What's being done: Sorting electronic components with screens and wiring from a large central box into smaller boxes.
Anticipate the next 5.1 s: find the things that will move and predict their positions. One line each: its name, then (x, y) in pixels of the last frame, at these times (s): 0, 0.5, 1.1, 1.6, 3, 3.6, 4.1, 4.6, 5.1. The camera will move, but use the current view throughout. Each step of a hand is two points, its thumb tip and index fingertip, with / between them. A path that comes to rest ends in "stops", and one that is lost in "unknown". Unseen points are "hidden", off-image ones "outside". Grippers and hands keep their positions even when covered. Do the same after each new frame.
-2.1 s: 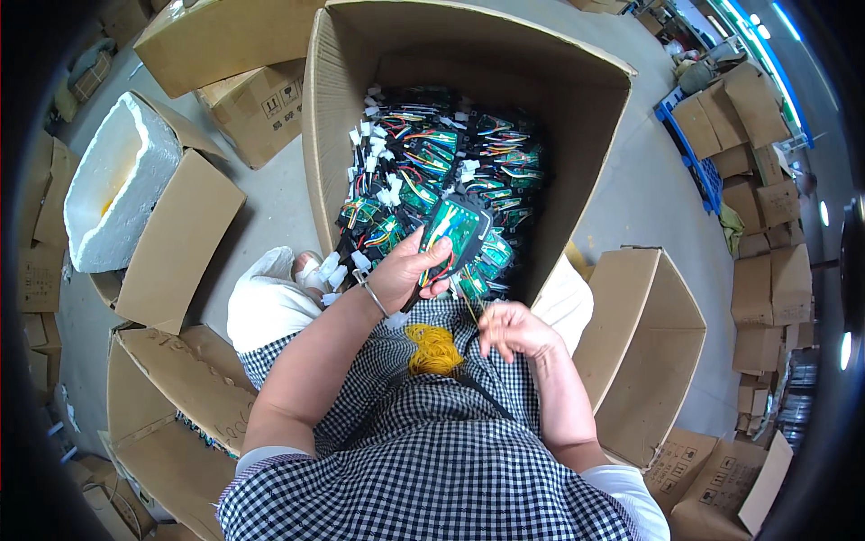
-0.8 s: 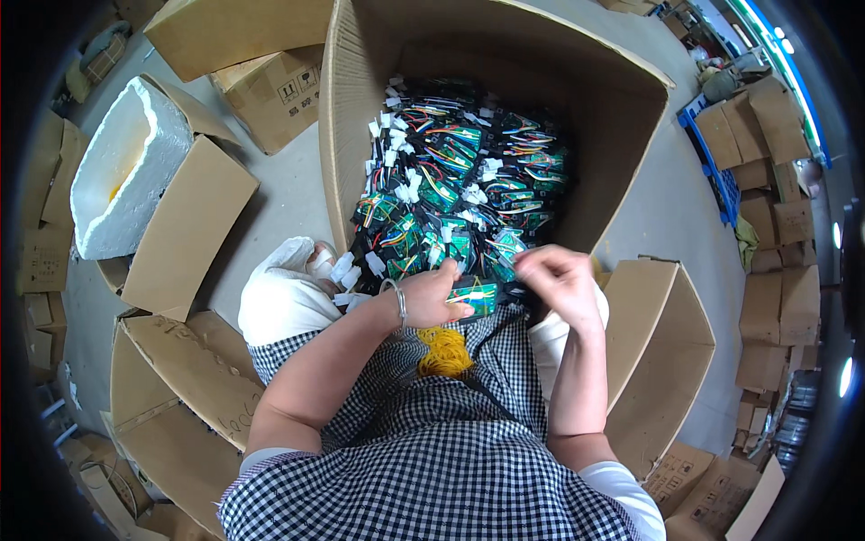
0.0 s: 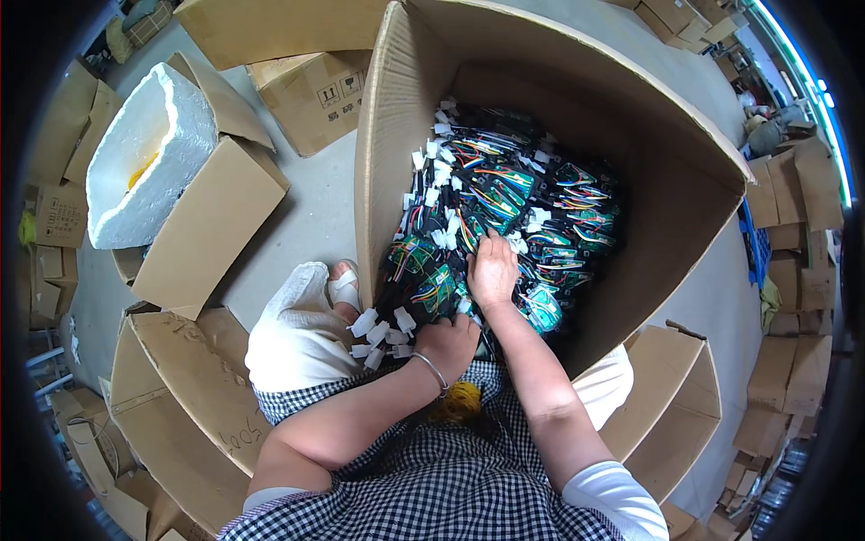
pair of wired display modules: (484, 233) (508, 236) (547, 350) (537, 360) (512, 306) (527, 371) (534, 347) (535, 381) (515, 385)
yellow rubber band: hidden hidden hidden hidden (461, 381) (552, 386) (554, 411) (546, 345) (526, 389)
left hand: (465, 337)/(462, 332) (492, 335)/(499, 316) (533, 384)/(560, 325) (536, 391)/(561, 336) (509, 318)/(507, 304) (515, 372)/(525, 359) (515, 348)/(528, 330) (515, 386)/(527, 362) (509, 386)/(508, 370)
right hand: (472, 258)/(485, 239) (509, 253)/(522, 231) (551, 368)/(564, 331) (547, 367)/(554, 344) (470, 383)/(471, 384) (535, 374)/(538, 369) (592, 435)/(583, 393) (562, 330)/(549, 315) (544, 394)/(548, 371)

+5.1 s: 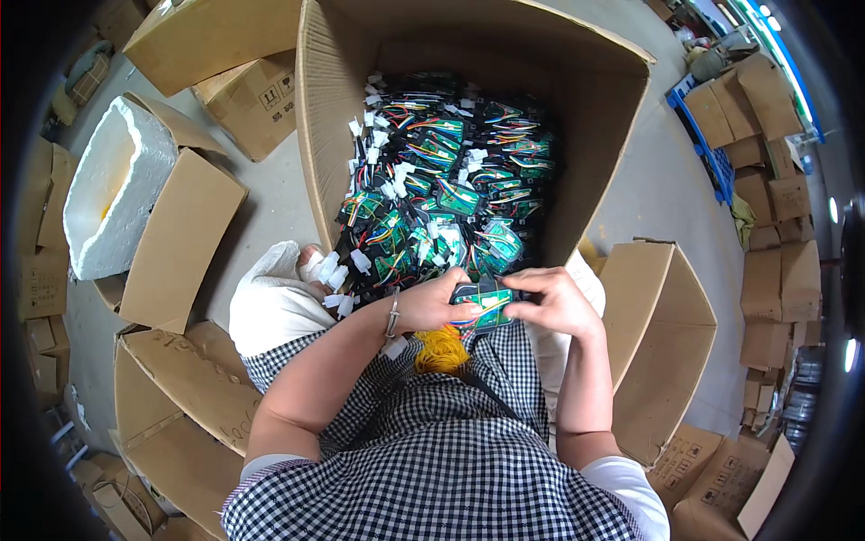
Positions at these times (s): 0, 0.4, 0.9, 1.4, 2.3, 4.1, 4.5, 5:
pair of wired display modules: (482, 303) (432, 258) hidden hidden hidden hidden hidden hidden
pair of wired display modules: hidden hidden (465, 212) (427, 219) (479, 278) (487, 248) (502, 291) (474, 309)
yellow rubber band: hidden hidden hidden hidden hidden (535, 303) (509, 259) hidden
left hand: (477, 304)/(474, 293) (445, 288)/(436, 263) (449, 253)/(460, 217) (427, 227)/(418, 187) (482, 305)/(498, 283) (473, 260)/(481, 236) (483, 297)/(486, 272) (468, 320)/(457, 298)
right hand: (513, 304)/(511, 281) (482, 203)/(494, 184) (474, 231)/(474, 217) (440, 182)/(450, 162) (500, 268)/(496, 232) (582, 320)/(552, 272) (511, 240)/(499, 224) (502, 297)/(502, 266)

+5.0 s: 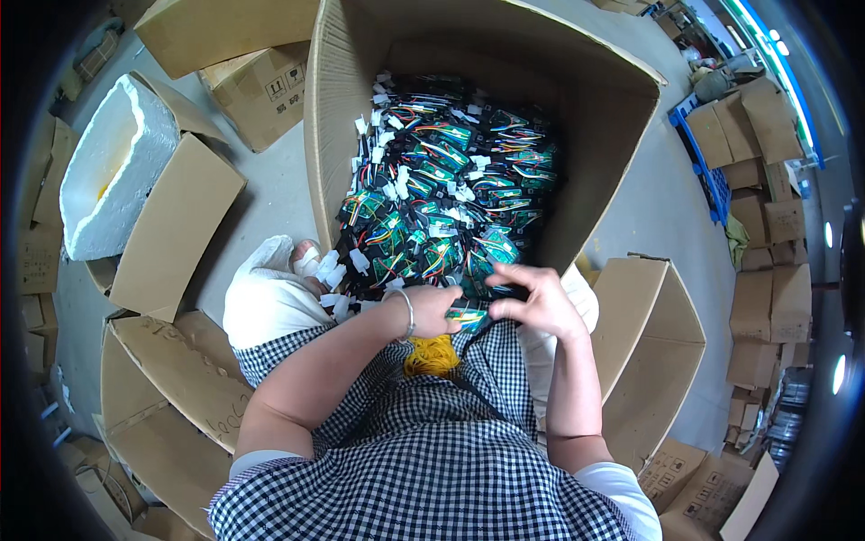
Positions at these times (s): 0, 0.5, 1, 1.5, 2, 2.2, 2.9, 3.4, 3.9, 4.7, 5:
pair of wired display modules: (468, 315) (424, 239) hidden hidden hidden hidden hidden hidden hidden hidden hidden
pair of wired display modules: hidden (541, 164) (523, 199) (490, 270) (476, 300) (488, 312) (460, 229) (464, 243) (449, 247) (453, 244) (458, 326)
yellow rubber band: hidden hidden hidden hidden hidden hidden (424, 335) (464, 307) (475, 298) (490, 255) hidden
left hand: (461, 326)/(451, 303) (430, 270)/(417, 252) (454, 242)/(450, 225) (470, 255)/(486, 264) (472, 287)/(499, 295) (483, 293)/(497, 305) (464, 246)/(468, 245) (463, 265)/(463, 250) (437, 250)/(449, 261) (451, 268)/(446, 255) (446, 330)/(444, 306)
right hand: (497, 304)/(498, 274) (518, 186)/(533, 162) (531, 208)/(530, 196) (503, 323)/(488, 307) (483, 314)/(478, 301) (507, 277)/(509, 241) (429, 327)/(434, 327) (474, 306)/(478, 300) (489, 317)/(487, 309) (506, 268)/(500, 255) (477, 322)/(467, 294)

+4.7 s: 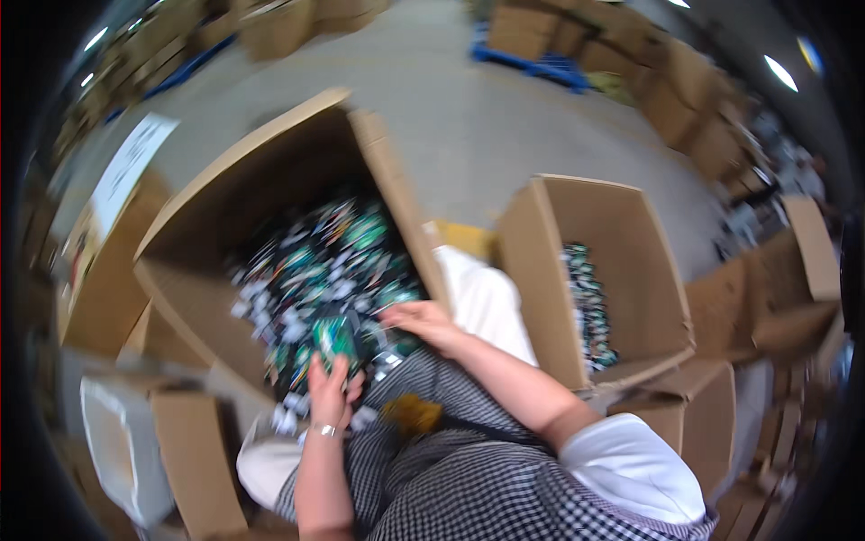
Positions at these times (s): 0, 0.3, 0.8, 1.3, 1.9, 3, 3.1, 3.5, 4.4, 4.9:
pair of wired display modules: (337, 341) (394, 389) (304, 358) hidden hidden hidden hidden hidden hidden hidden
pair of wired display modules: hidden (342, 238) (364, 226) (373, 217) (357, 248) (326, 357) (325, 356) (337, 360) (317, 352) (332, 352)
yellow rubber band: hidden hidden hidden hidden hidden hidden hidden hidden (396, 371) (390, 337)
left hand: (348, 358)/(341, 351) (392, 398)/(381, 382) (330, 375)/(312, 361) (335, 363)/(311, 340) (353, 346)/(319, 319) (288, 363)/(318, 324) (332, 364)/(334, 326) (357, 366)/(363, 342) (334, 353)/(341, 352) (342, 353)/(355, 349)
right hand: (392, 321)/(385, 314) (397, 378)/(374, 366) (367, 238)/(384, 213) (369, 231)/(394, 210) (366, 261)/(373, 243) (372, 359)/(370, 325) (359, 369)/(359, 335) (356, 342)/(345, 300) (403, 369)/(403, 366) (399, 337)/(401, 329)

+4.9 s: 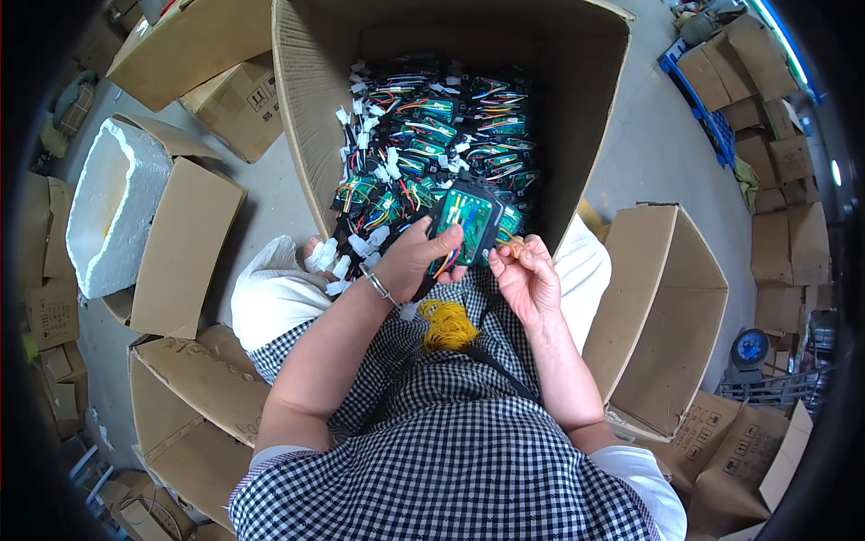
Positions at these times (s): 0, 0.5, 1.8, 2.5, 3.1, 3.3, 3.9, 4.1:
pair of wired display modules: (465, 225) (473, 231) (480, 235) (479, 277) (357, 173) (374, 178) (422, 205) (410, 213)
yellow rubber band: (511, 246) (502, 256) (513, 252) (486, 265) (357, 181) (373, 186) hidden hidden
left hand: (462, 230)/(467, 234) (464, 230)/(474, 236) (478, 253)/(472, 229) (482, 299)/(476, 268) (354, 181)/(362, 180) (371, 183)/(380, 178) (419, 210)/(422, 204) (410, 218)/(414, 203)
right hand: (520, 253)/(527, 247) (504, 256)/(513, 252) (526, 258)/(526, 184) (491, 292)/(482, 249) (412, 197)/(444, 184) (423, 197)/(455, 180) (436, 230)/(463, 209) (438, 222)/(462, 199)

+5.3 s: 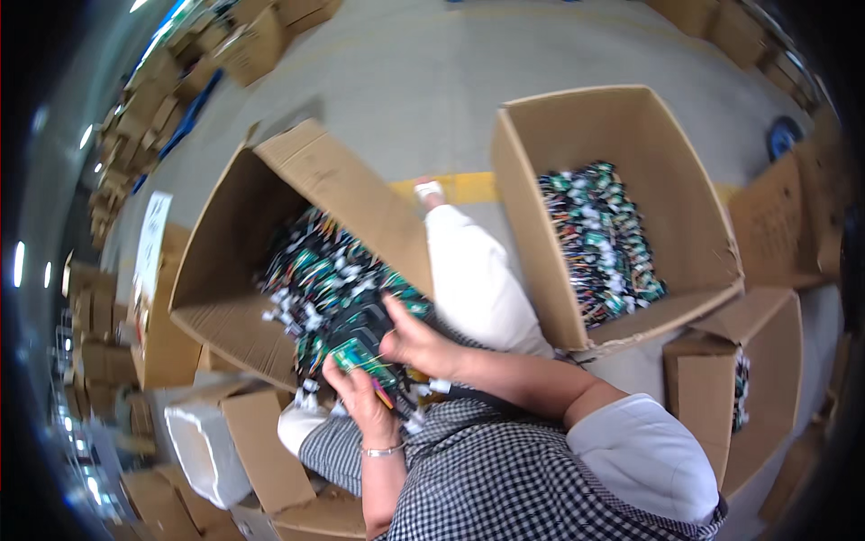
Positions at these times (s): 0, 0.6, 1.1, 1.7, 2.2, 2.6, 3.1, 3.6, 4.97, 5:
pair of wired display modules: (362, 345) (601, 136) (557, 188) hidden hidden hidden hidden hidden hidden hidden
stack of banded display modules: hidden hidden hidden (300, 342) (311, 343) (299, 332) (346, 334) (360, 321) (641, 187) (621, 182)
left hand: (358, 364)/(341, 342) (372, 331)/(377, 317) (354, 374)/(354, 370) (352, 392)/(344, 386) (327, 334)/(305, 339) (316, 334)/(296, 340) (349, 337)/(320, 331) (369, 328)/(360, 332) (571, 266)/(579, 236) (567, 268)/(577, 240)
right hand: (379, 348)/(382, 294) (587, 165)/(615, 117) (545, 208)/(536, 182) (564, 149)/(561, 135) (377, 321)/(387, 287) (399, 296)/(400, 268) (376, 323)/(374, 302) (369, 338)/(382, 312) (624, 183)/(646, 202) (616, 179)/(640, 197)

